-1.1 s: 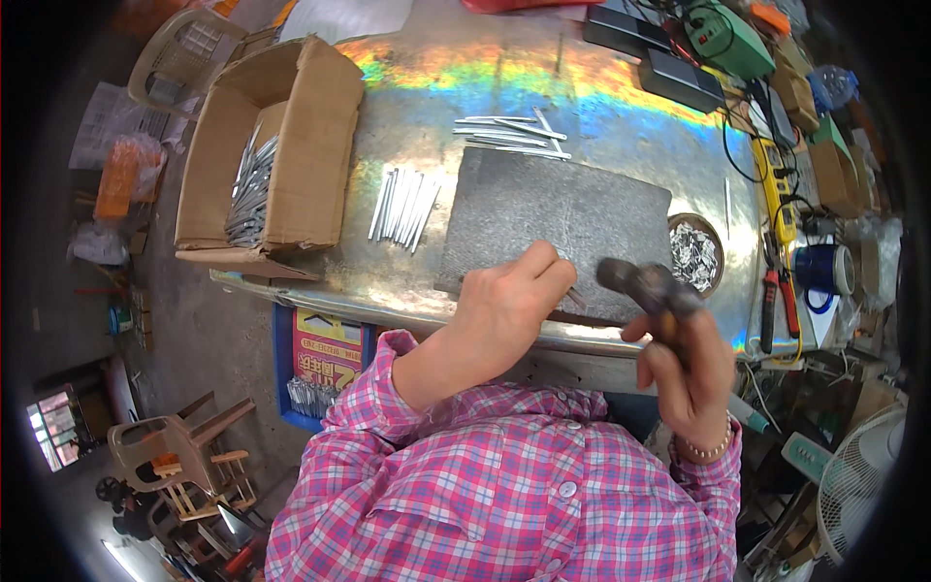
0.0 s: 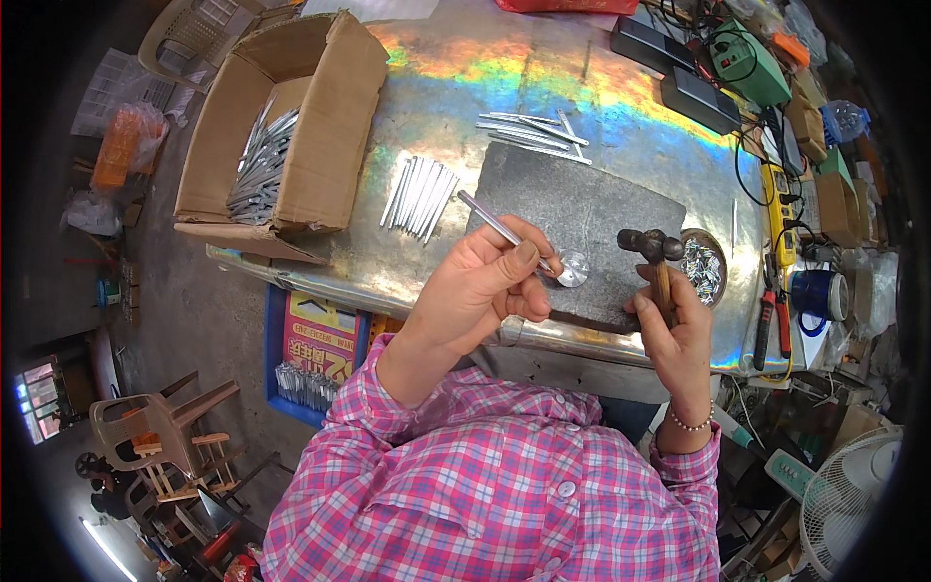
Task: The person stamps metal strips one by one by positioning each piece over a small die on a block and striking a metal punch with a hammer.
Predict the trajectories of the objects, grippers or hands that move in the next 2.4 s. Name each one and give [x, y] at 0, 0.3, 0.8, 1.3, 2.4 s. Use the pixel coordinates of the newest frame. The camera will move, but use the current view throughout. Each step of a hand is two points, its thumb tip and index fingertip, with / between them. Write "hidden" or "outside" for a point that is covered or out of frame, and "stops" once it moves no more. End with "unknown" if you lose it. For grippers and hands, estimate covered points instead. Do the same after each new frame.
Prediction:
ball-peen hammer with wooden handle: [658, 265] [646, 261] [647, 265] [648, 268] [690, 284]
silver metal strip: [503, 230] [482, 221] [392, 198] hidden hidden
left hand: [524, 242]/[539, 249] [512, 244]/[523, 245] [384, 208]/[373, 194] [454, 163]/[452, 148] [511, 156]/[521, 140]
right hand: [639, 298]/[645, 270] [630, 295]/[631, 270] [632, 296]/[633, 274] [631, 298]/[632, 275] [665, 308]/[668, 293]

